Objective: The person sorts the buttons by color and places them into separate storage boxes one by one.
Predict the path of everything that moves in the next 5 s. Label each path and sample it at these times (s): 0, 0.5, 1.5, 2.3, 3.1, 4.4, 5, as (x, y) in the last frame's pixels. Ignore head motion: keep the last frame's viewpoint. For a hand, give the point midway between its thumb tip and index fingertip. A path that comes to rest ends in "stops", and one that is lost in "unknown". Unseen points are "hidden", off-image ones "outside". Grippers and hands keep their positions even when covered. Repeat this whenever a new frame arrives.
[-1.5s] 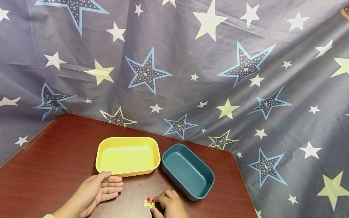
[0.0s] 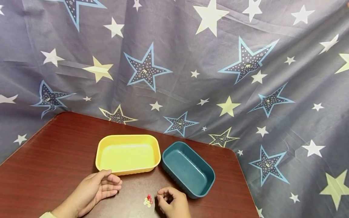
small yellow button: (158, 194) (163, 189) (161, 180) (157, 155) (149, 144) hidden hidden
right hand: (155, 194) (160, 188) (157, 179) (155, 154) (145, 144) (151, 147) (153, 169)

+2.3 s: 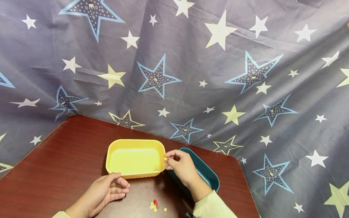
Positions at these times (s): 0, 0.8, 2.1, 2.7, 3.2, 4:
small yellow button: (165, 159) (157, 149) hidden hidden hidden hidden
right hand: (163, 158) (153, 148) (159, 151) (161, 172) (161, 201) (162, 211)

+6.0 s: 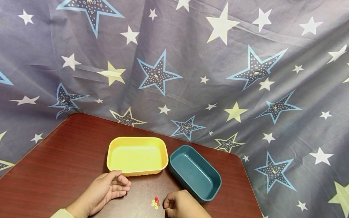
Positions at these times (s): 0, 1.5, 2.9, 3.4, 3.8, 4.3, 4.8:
small yellow button: hidden (168, 192) (165, 160) (160, 150) (156, 147) hidden hidden
right hand: (164, 210) (164, 191) (163, 158) (158, 150) stops

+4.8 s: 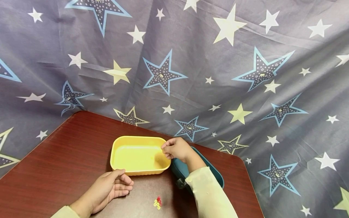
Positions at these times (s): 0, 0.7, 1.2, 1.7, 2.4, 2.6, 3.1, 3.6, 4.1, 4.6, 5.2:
right hand: (159, 149) (165, 153) (165, 164) (165, 182) (159, 201) (157, 203) (154, 203) (156, 201) (156, 201) (156, 202) (158, 200)

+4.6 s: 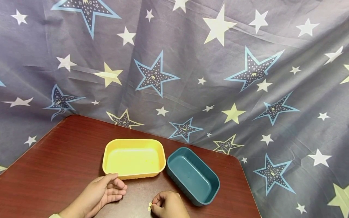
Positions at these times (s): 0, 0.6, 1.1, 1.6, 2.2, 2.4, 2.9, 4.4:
small red button: hidden hidden (156, 200) (160, 197) (161, 195) (161, 194) (164, 190) (184, 160)
right hand: (150, 205) (152, 204) (154, 200) (157, 195) (158, 193) (159, 193) (161, 188) (179, 160)

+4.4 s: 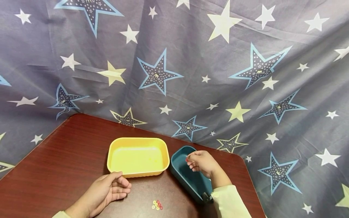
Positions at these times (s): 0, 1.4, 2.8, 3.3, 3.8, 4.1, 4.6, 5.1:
small red button: (188, 159) (183, 163) (182, 166) stops
right hand: (183, 159) (179, 163) (183, 164) (177, 182) (168, 199) (164, 204) (159, 208) (157, 207)

